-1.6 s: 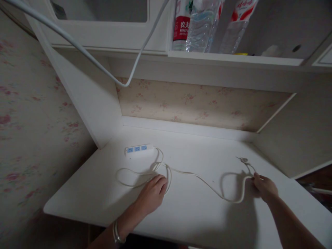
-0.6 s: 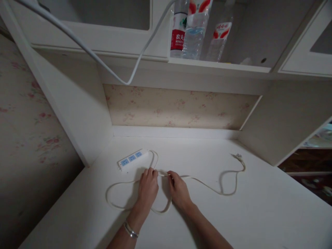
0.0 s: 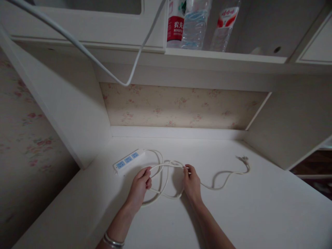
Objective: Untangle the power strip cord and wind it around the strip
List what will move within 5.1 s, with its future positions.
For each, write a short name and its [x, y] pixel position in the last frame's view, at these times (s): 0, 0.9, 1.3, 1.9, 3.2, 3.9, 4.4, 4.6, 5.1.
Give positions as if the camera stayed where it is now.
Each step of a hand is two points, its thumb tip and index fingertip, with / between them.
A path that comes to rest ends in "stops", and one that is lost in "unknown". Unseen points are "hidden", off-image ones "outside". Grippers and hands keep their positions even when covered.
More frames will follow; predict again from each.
left hand: [152, 170]/[152, 169] [149, 182]/[154, 171] [140, 212]/[145, 210] [168, 180]/[167, 173] [146, 173]/[147, 162] [147, 186]/[146, 178] [141, 174]/[135, 166] [137, 173]/[128, 166] [137, 173]/[129, 169]
right hand: [185, 167]/[184, 166] [185, 167]/[181, 167] [185, 167]/[179, 169] [169, 176]/[165, 181] [187, 167]/[185, 166] [191, 170]/[187, 166] [197, 166]/[196, 164] [197, 166]/[197, 164] [182, 178]/[178, 169]

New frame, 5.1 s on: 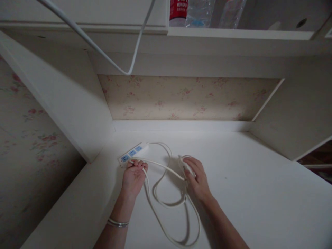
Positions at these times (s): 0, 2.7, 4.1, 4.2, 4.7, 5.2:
white power strip with cord: [134, 153] [140, 146] [133, 153] [132, 152] [136, 154] [137, 161]
left hand: [142, 166]/[134, 163] [175, 166]/[176, 174] [173, 188]/[176, 192] [174, 192]/[179, 196] [148, 161]/[145, 149] [144, 164]/[140, 158]
right hand: [187, 170]/[183, 161] [221, 140]/[215, 136] unknown

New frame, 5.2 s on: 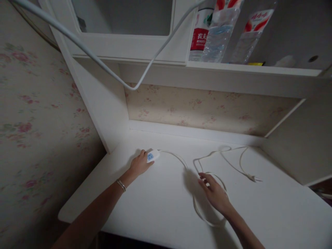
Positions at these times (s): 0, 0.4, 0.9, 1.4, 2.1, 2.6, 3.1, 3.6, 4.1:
white power strip with cord: [147, 158] [147, 165] [147, 165] [163, 192] [159, 173] [154, 173] [173, 207] [175, 203] [164, 169]
left hand: [153, 162]/[149, 156] [153, 169]/[150, 158] [151, 169]/[158, 159] [163, 197]/[168, 193] [160, 179]/[167, 164] [158, 176]/[167, 165] [172, 217]/[183, 203] [172, 211]/[183, 193] [165, 173]/[167, 159]
right hand: [201, 179]/[199, 174] [177, 160]/[177, 153] [168, 190]/[170, 189] [171, 191]/[174, 187] [177, 188]/[175, 185] [178, 192]/[182, 194] [185, 176]/[191, 175] [186, 172]/[185, 169] [183, 188]/[175, 179]

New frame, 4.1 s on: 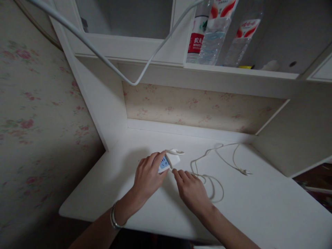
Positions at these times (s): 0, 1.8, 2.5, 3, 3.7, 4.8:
white power strip with cord: [163, 163] [174, 180] [170, 176] [179, 200] [165, 165] [156, 175]
left hand: [165, 167]/[166, 154] [174, 186]/[179, 167] [171, 179]/[176, 166] [183, 211]/[188, 195] [172, 177]/[168, 156] [158, 180]/[158, 164]

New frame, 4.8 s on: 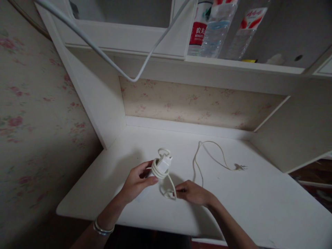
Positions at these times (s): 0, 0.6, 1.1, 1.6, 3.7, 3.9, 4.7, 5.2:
white power strip with cord: [156, 173] [161, 208] [173, 230] [169, 187] [185, 197] [179, 179] [171, 169] [191, 209]
left hand: [157, 179]/[157, 162] [162, 231]/[172, 200] [168, 228]/[185, 219] [165, 194]/[177, 180] [177, 204]/[188, 190] [172, 186]/[182, 166] [164, 174]/[172, 160] [184, 220]/[188, 206]
right hand: [176, 194]/[181, 200] [198, 146]/[195, 148] [191, 155]/[188, 153] [168, 182]/[162, 198] [186, 158]/[183, 175] [177, 178]/[181, 194] [182, 190]/[190, 194] [183, 161]/[192, 174]

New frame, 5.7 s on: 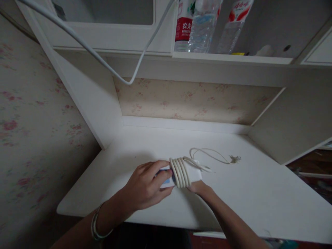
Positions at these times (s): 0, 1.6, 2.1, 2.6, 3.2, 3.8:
white power strip with cord: [174, 174] [182, 192] [199, 223] [170, 160] [173, 163] [181, 185]
left hand: [169, 184]/[171, 175] [173, 202]/[178, 184] [189, 230]/[191, 204] [162, 169]/[169, 151] [168, 170]/[174, 159] [176, 195]/[180, 183]

